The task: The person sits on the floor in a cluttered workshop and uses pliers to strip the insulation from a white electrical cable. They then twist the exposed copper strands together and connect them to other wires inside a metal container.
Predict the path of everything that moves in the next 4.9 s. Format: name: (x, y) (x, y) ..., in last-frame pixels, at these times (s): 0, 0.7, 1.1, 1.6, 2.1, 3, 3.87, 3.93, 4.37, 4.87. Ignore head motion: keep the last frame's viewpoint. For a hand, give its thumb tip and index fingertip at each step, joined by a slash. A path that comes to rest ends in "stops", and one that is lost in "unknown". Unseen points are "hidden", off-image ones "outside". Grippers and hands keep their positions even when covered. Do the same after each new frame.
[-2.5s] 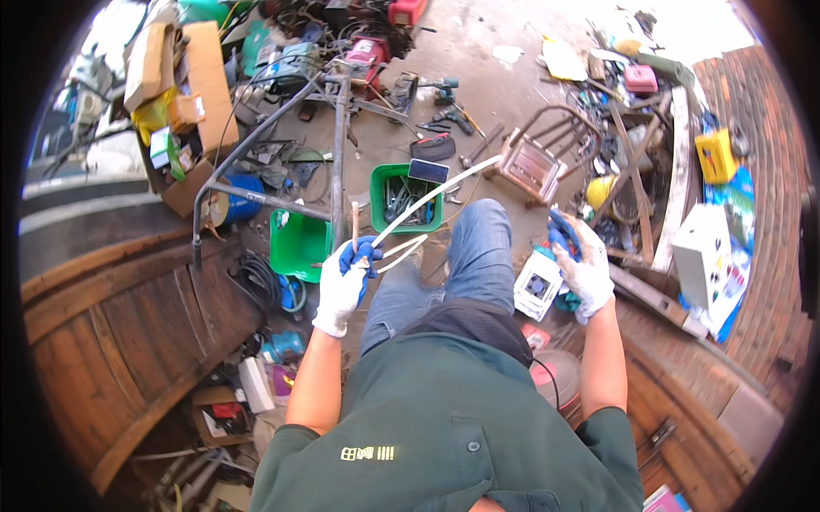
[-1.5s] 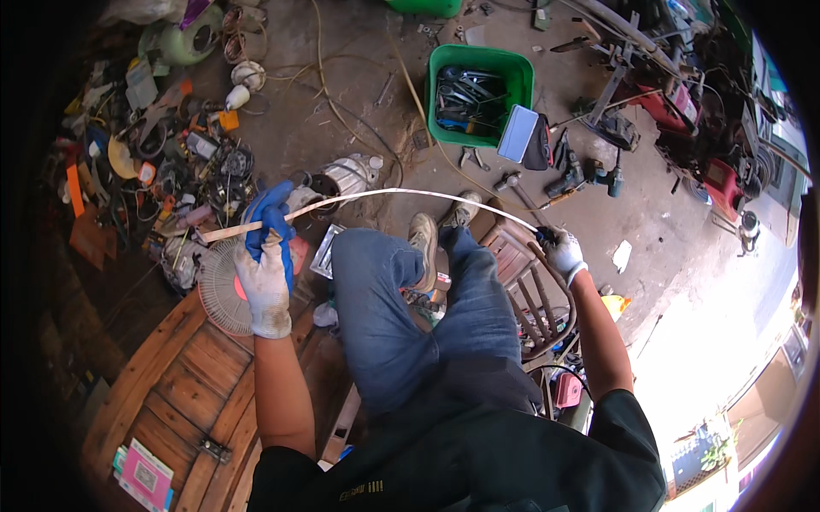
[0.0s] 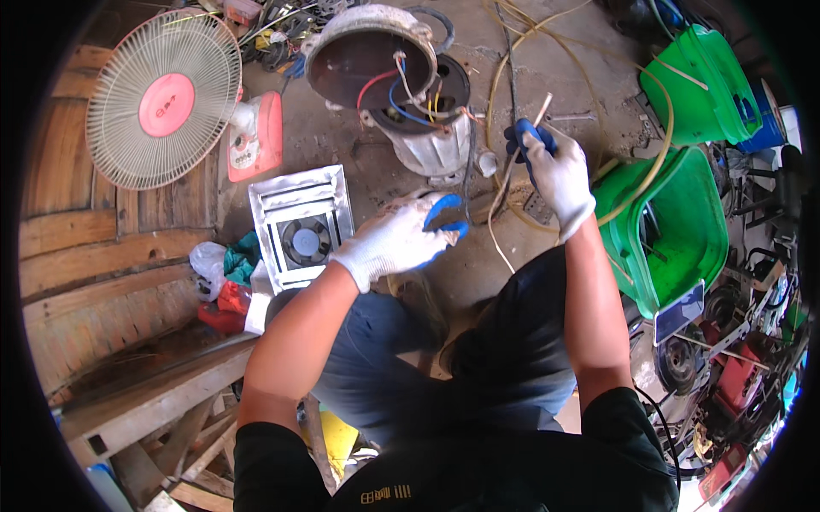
long white cable sleeve: (501, 192) (529, 190) (541, 172) (517, 199) (533, 174) (470, 168) (447, 132) (445, 131) (435, 121) (566, 258)
left hand: (450, 234)/(450, 204) (485, 236)/(517, 223) (381, 251)/(400, 180) (410, 130)/(414, 132) (398, 120)/(415, 112) (407, 127)/(433, 110) (422, 114)/(438, 111) (424, 114)/(438, 111) (369, 115)/(369, 102) (426, 194)/(435, 159)
right hand: (521, 133)/(522, 138) (494, 193)/(498, 213) (500, 167)/(483, 164) (529, 142)/(531, 149) (542, 120)/(528, 112) (484, 215)/(480, 199) (446, 162)/(467, 125) (446, 160)/(466, 125) (447, 159)/(451, 144) (457, 205)/(476, 195)

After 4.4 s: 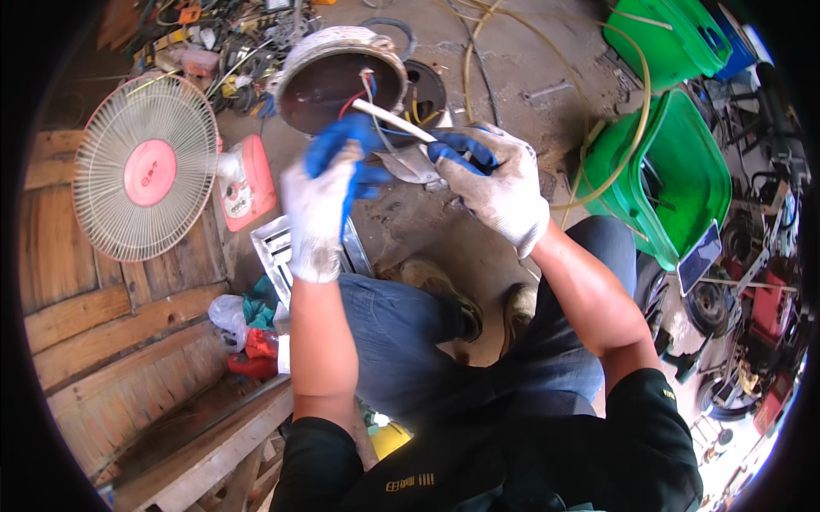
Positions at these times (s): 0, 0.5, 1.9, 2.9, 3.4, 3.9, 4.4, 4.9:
long white cable sleeve: (416, 132) (577, 233) (558, 197) (570, 182) (556, 192) (554, 187) (539, 192) (553, 177)
large black scissors: hidden hidden hidden hidden hidden (762, 120) (614, 267) (536, 250)
left hand: (350, 142)/(346, 128) (425, 206)/(426, 168) (443, 206)/(444, 177) (481, 210)/(488, 185) (491, 211)/(500, 187) (492, 205)/(491, 199) (468, 209)/(477, 208) (477, 200)/(485, 198)
right hand: (438, 166)/(438, 150) (459, 209)/(475, 194) (578, 256)/(579, 251) (642, 216)/(645, 220) (660, 202)/(663, 205) unknown

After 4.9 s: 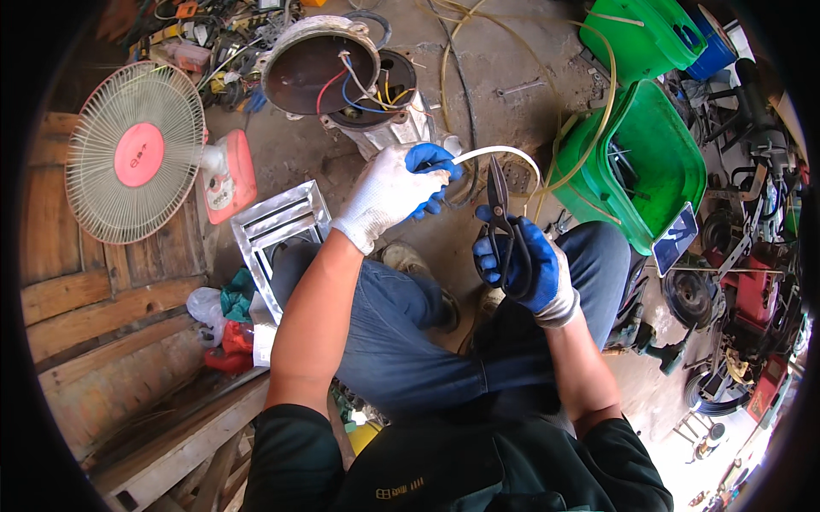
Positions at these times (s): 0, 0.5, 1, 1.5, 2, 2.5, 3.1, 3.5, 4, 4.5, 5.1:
long white cable sleeve: (515, 151) (529, 159) (528, 171) (527, 144) (528, 220) (478, 171) (473, 178) (488, 205) (477, 178) (484, 179) (511, 196)
large black scissors: (502, 224) (494, 232) (489, 231) (504, 143) (482, 143) (482, 143) (482, 143) (482, 143) (482, 141) (530, 127) (441, 223)
bunch of short white sleeve pieces: hidden hidden hidden (453, 166) (419, 165) (457, 161) (454, 164) (439, 167) (433, 165) (426, 156) (424, 159)
left hand: (443, 177)/(452, 176) (444, 183)/(456, 184) (449, 199)/(458, 200) (444, 183)/(458, 167) (413, 171)/(427, 157) (461, 168)/(472, 156) (453, 162)/(461, 158) (430, 159)/(441, 152) (424, 161)/(433, 150) (411, 147)/(421, 139) (410, 150)/(417, 138)
right hand: (531, 226)/(489, 215) (479, 257)/(467, 227) (477, 242)/(470, 223) (500, 160)/(511, 139) (522, 187)/(530, 157) (492, 199)/(477, 170) (477, 199)/(472, 174) (495, 186)/(476, 175) (478, 161)/(496, 141) (516, 144)/(507, 128) (422, 238)/(422, 212)

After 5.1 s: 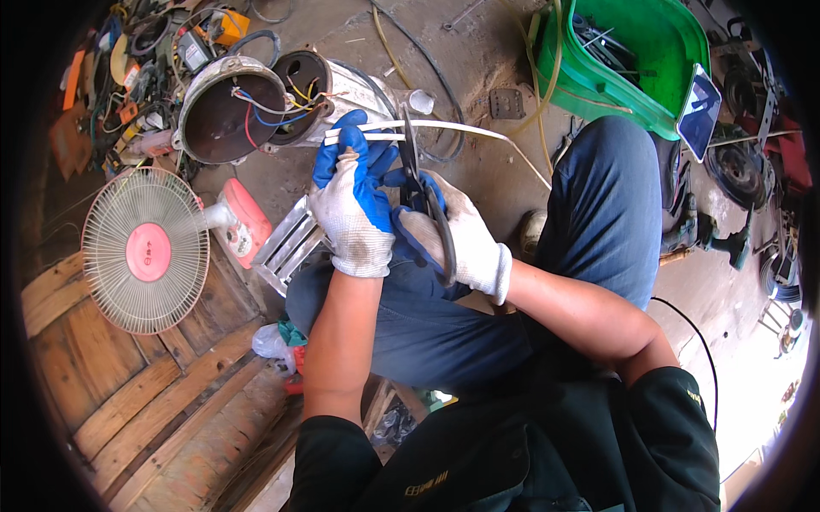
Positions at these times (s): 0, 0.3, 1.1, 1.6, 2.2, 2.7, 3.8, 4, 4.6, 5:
long white cable sleeve: (484, 132) (492, 130) (490, 125) (498, 132) (469, 158) (458, 139) (442, 144) (440, 145) (464, 156) (467, 162)
large black scissors: (420, 192) (413, 190) (433, 193) (437, 211) (513, 124) (510, 124) (471, 137) (472, 137) (434, 228) (413, 202)
bunch of short white sleeve pieces: (372, 137) (370, 140) (390, 169) (383, 144) (408, 148) (413, 143) (417, 137) (416, 136) (361, 138) (362, 145)
left hand: (349, 136)/(356, 120) (346, 140)/(357, 120) (344, 137)/(416, 109) (346, 125)/(383, 96) (371, 127)/(396, 116) (396, 137)/(407, 121) (424, 144)/(420, 122) (425, 143)/(423, 126) (351, 126)/(355, 106) (348, 134)/(354, 115)
right hand: (402, 218)/(396, 189) (395, 211)/(394, 184) (420, 228)/(409, 203) (432, 255)/(424, 211) (485, 170)/(478, 109) (479, 164)/(477, 114) (461, 174)/(456, 127) (462, 171)/(455, 123) (422, 253)/(415, 233) (392, 220)/(396, 205)

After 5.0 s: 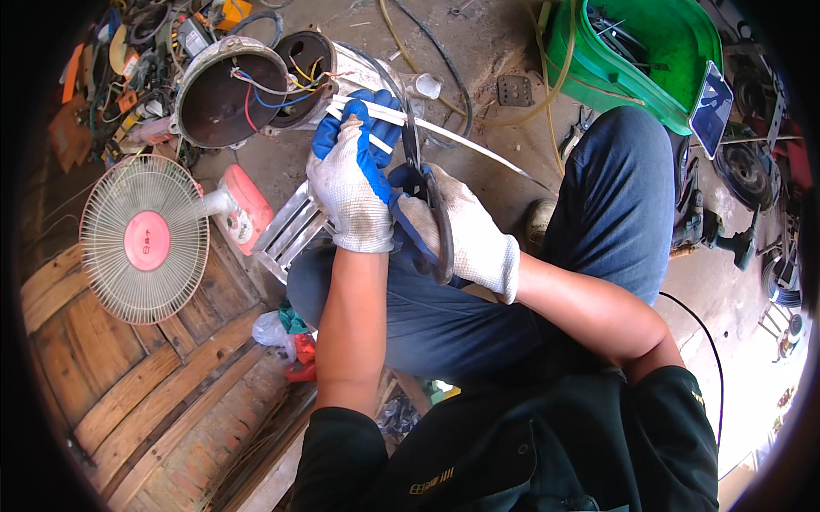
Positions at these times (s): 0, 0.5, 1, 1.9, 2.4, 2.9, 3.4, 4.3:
long white cable sleeve: (477, 147) (483, 145) (495, 157) (495, 157) (495, 157) (495, 157) (495, 157) hidden
large black scissors: (422, 186) (424, 180) (439, 169) (398, 43) stops
bunch of short white sleeve pieces: (368, 127) (371, 126) (373, 127) (363, 139) (291, 129) (302, 121) (296, 112) (299, 119)
short white sleeve piece: hidden hidden hidden (376, 108) (409, 42) (384, 120) (384, 67) (382, 93)
left hand: (353, 115)/(360, 96) (356, 120)/(362, 100) (352, 128)/(362, 105) (352, 140)/(351, 112) (303, 107)/(313, 105) (315, 107)/(338, 89) (302, 108)/(324, 91) (312, 98)/(334, 93)
right hand: (398, 205)/(403, 189) (401, 201)/(405, 185) (424, 178)/(426, 173) (396, 130)/(395, 121) (412, 62)/(393, 49) (374, 121)/(349, 98) (368, 97)/(360, 106) (360, 116)/(371, 103)

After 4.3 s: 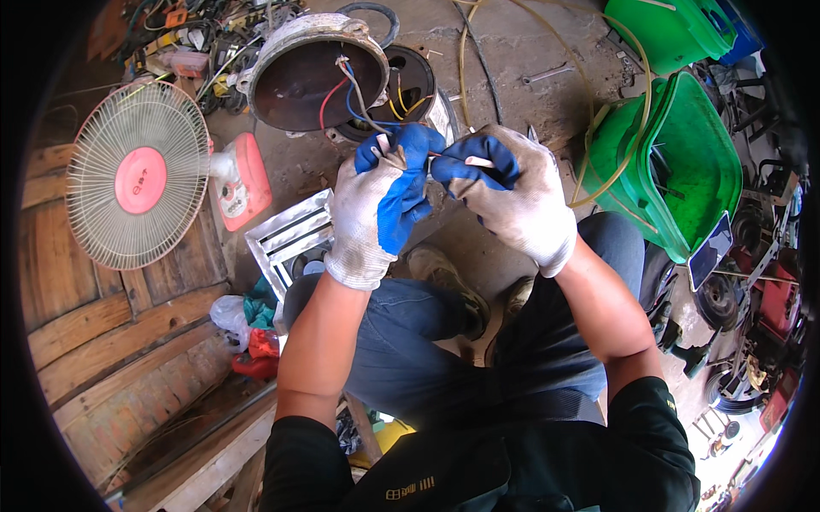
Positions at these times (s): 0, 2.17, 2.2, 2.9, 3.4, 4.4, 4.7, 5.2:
bunch of short white sleeve pieces: (382, 145) (371, 148) (371, 148) (368, 146) (362, 146) (358, 144) (344, 144) (365, 143)
short white sleeve piece: (478, 163) (447, 147) (447, 147) (440, 149) hidden hidden hidden hidden
grey motor wire with copper end: (366, 115) (355, 120) (355, 120) (353, 117) (356, 117) (355, 112) (347, 112) (364, 108)
left hand: (407, 132)/(424, 134) (400, 135)/(420, 134) (400, 136)/(420, 135) (403, 139)/(412, 136) (387, 133)/(396, 128) (382, 129)/(402, 125) (371, 126)/(390, 134) (397, 125)/(413, 125)
right hand: (450, 176)/(460, 164) (468, 170)/(461, 141) (468, 168)/(462, 141) (455, 171)/(453, 145) (437, 176)/(426, 127) (433, 158)/(435, 152) (460, 138)/(453, 123) (435, 135)/(431, 169)

